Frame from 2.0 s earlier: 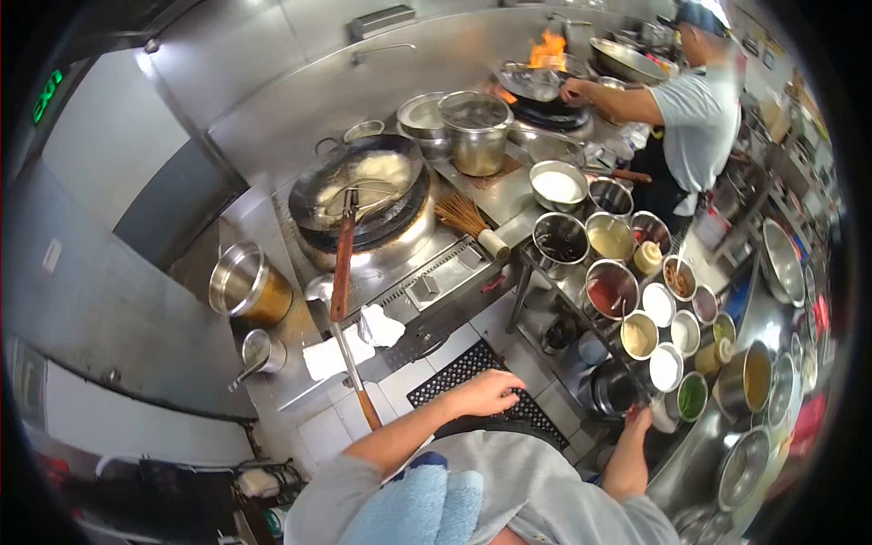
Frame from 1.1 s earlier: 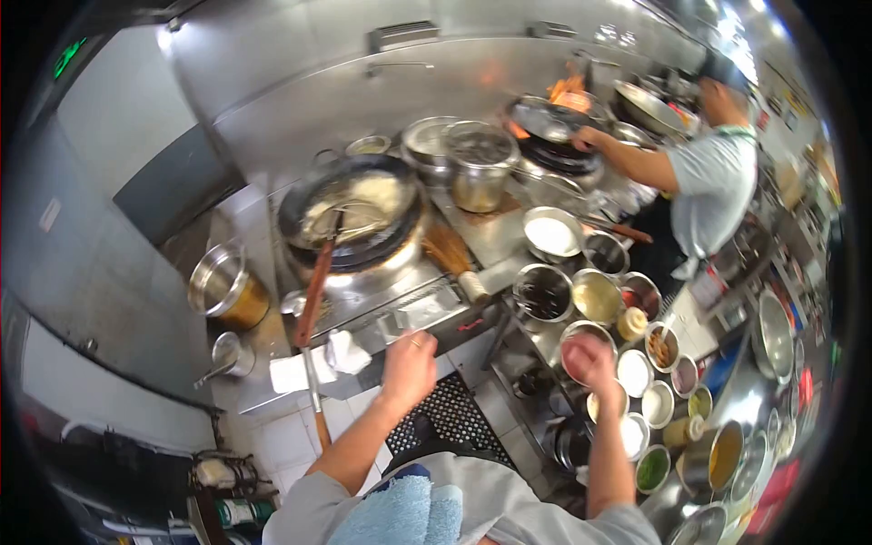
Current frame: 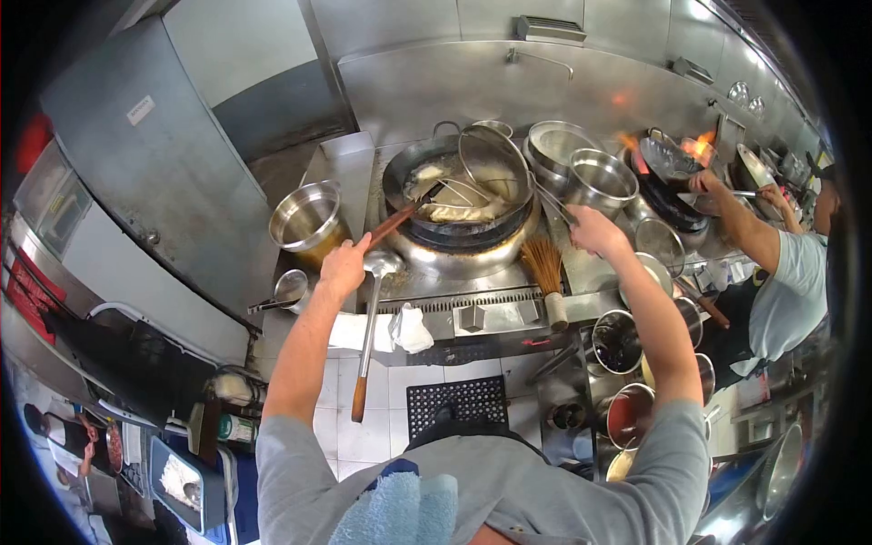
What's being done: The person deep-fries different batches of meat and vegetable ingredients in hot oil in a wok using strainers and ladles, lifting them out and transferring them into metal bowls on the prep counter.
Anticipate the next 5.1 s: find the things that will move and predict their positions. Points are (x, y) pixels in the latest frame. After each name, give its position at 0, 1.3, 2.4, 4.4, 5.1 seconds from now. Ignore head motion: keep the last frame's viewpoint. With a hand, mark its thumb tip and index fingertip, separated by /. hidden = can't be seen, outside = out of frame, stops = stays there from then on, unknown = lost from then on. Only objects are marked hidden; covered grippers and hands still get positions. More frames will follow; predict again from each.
wooden-handled skimmer: (425, 202) (414, 207) (426, 204) hidden (446, 169)
fine mesh strainer with metal handle: (495, 163) (488, 173) (521, 126) (604, 170) (604, 170)
steel colander bowl: outside outside hidden hidden (501, 167)
left hand: (358, 260)/(366, 235) (356, 226)/(357, 232) (388, 269)/(389, 268) unknown
right hand: (578, 227)/(568, 212) (485, 280)/(490, 265) (556, 241)/(561, 218) unknown

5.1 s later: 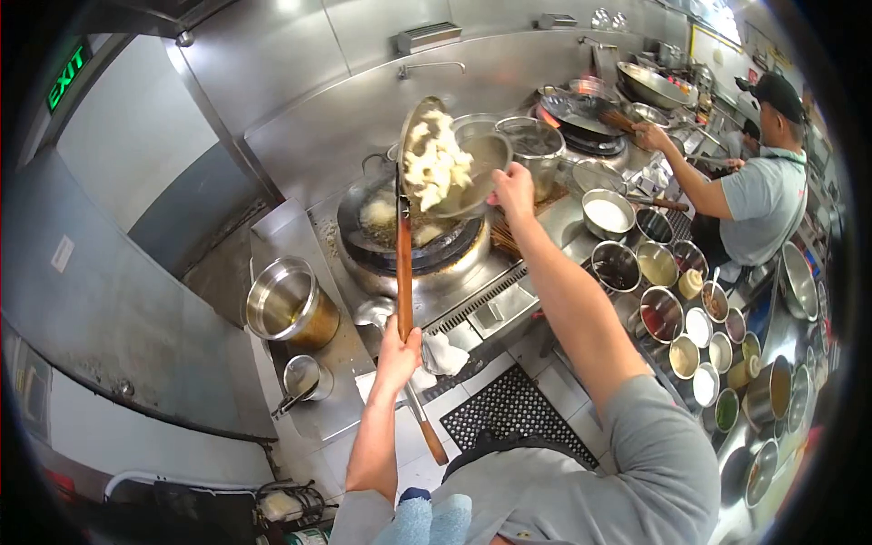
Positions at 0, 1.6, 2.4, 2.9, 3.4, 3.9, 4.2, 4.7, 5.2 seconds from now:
wooden-handled skimmer: (409, 191) (455, 233) (380, 209) (395, 210) (392, 225) (368, 226) (403, 231) (426, 218) (422, 214)
steel colander bowl: (466, 166) (765, 472) stops
left hand: (417, 330)/(414, 320) (452, 305)/(444, 319) (398, 258)/(396, 260) (415, 255)/(412, 258) (404, 283)/(403, 286) (372, 291)/(372, 290) (389, 281)/(391, 286) (387, 285)/(396, 285) (387, 296)/(391, 291)
right hand: (499, 174)/(503, 182) (743, 467)/(735, 469) (619, 465)/(620, 466) (603, 484)/(603, 484) (613, 469)/(613, 469) (617, 473)/(614, 473) (619, 467)/(615, 467) stops

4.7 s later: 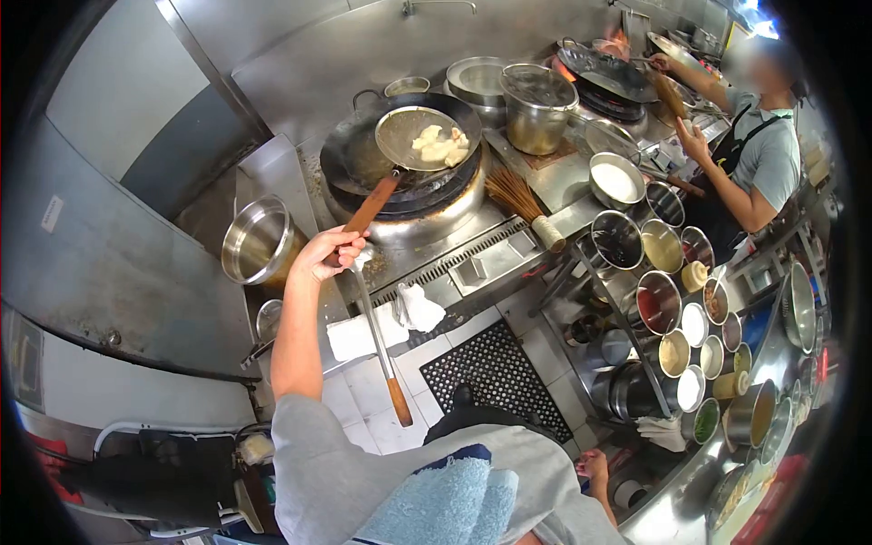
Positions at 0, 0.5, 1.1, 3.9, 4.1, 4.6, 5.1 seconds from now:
wooden-handled skimmer: (405, 161) (400, 156) (388, 159) hidden (461, 172) (385, 139) (337, 140)
left hand: (356, 233)/(366, 233) (354, 245)/(361, 240) (363, 259)/(360, 254) unknown

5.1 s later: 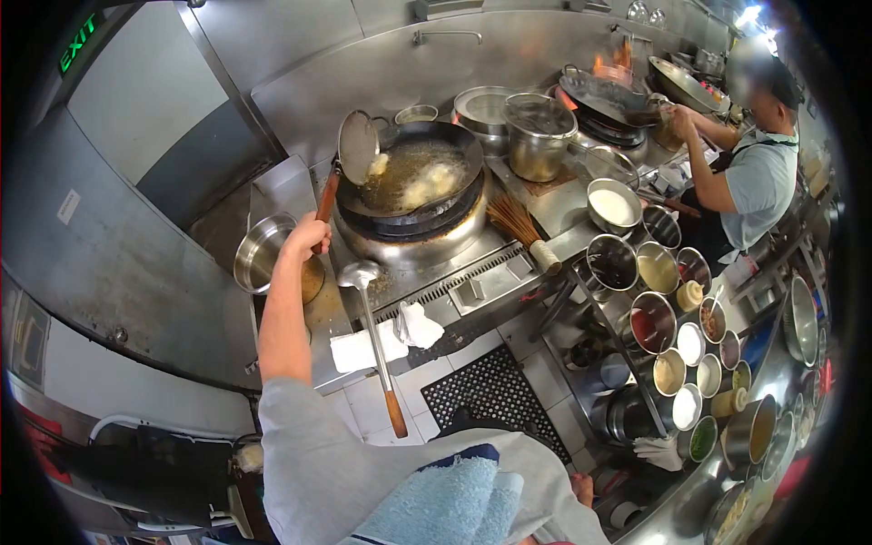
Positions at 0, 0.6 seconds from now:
wooden-handled skimmer: (347, 163) (399, 191)
left hand: (329, 229)/(328, 224) (344, 242)/(353, 246)

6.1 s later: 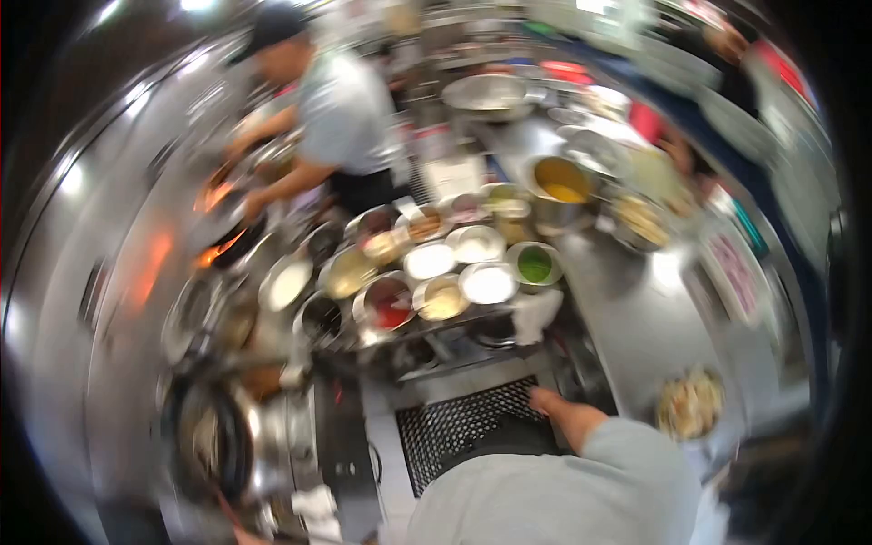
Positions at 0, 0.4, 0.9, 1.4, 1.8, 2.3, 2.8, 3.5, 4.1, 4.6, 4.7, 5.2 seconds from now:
wooden-handled skimmer: (207, 456) (189, 484) (180, 497) (210, 454) (206, 456) (187, 446) (177, 468) (186, 467) (191, 468) (163, 462) (154, 469) (180, 492)
long steel ladle: (311, 531) (311, 531) (311, 531) (311, 531) (311, 531) (311, 531) (311, 531) (311, 531) outside (322, 492) (334, 468) (200, 409)
left hand: (253, 536)/(236, 523) (245, 544)/(239, 543) (220, 538)/(217, 537) (214, 530)/(217, 524) (207, 507)/(207, 501) (206, 489)/(213, 484) (224, 507)/(225, 502) (245, 483)/(245, 483) (245, 513)/(248, 505) (208, 530)/(204, 515) (202, 539)/(200, 524) (236, 521)/(234, 513)
right hand: (533, 410)/(535, 409) (529, 407)/(527, 407) (519, 407)/(512, 401) (543, 404)/(542, 406) (532, 395)/(532, 392) (480, 369)/(474, 369) (408, 371)/(403, 368) (373, 429)/(364, 430) outside (396, 519)/(377, 507) (416, 505)/(397, 489) (246, 459)/(234, 442)

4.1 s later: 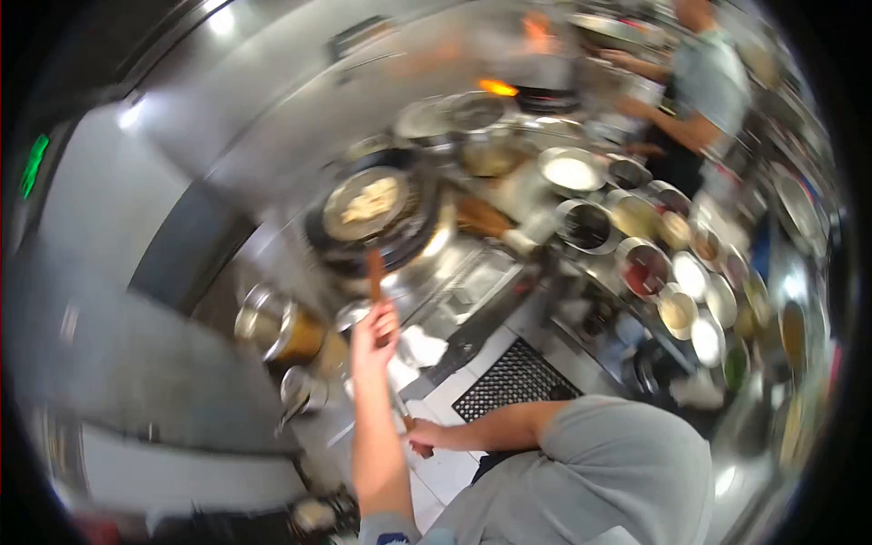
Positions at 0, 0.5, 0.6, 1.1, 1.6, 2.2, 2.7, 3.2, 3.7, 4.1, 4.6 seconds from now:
wooden-handled skimmer: (369, 225) (362, 197) (345, 194) (339, 235) (346, 234) (349, 233) (315, 258) (339, 334) (377, 350) hidden hidden
long steel ladle: (392, 392) (472, 353) (512, 348) (444, 190) (400, 172) (399, 223) (370, 226) (470, 255) (603, 393) (693, 483) (727, 530)
left hand: (376, 304)/(388, 300) (331, 291)/(343, 274) (316, 294)/(331, 279) (370, 307)/(374, 298) (399, 312)/(395, 301) (387, 297)/(387, 291) (355, 332)/(356, 321) (398, 440)/(385, 433) (435, 430)/(423, 419) (483, 420)/(482, 397) (540, 444)/(548, 423)
right hand: (394, 435)/(402, 436) (511, 436)/(505, 411) (545, 443)/(542, 415) (479, 274)/(473, 248) (428, 218)/(418, 198) (404, 219)/(413, 226) (368, 231)/(374, 240) (499, 284)/(508, 303) (623, 468)/(615, 441) outside/(674, 527) outside

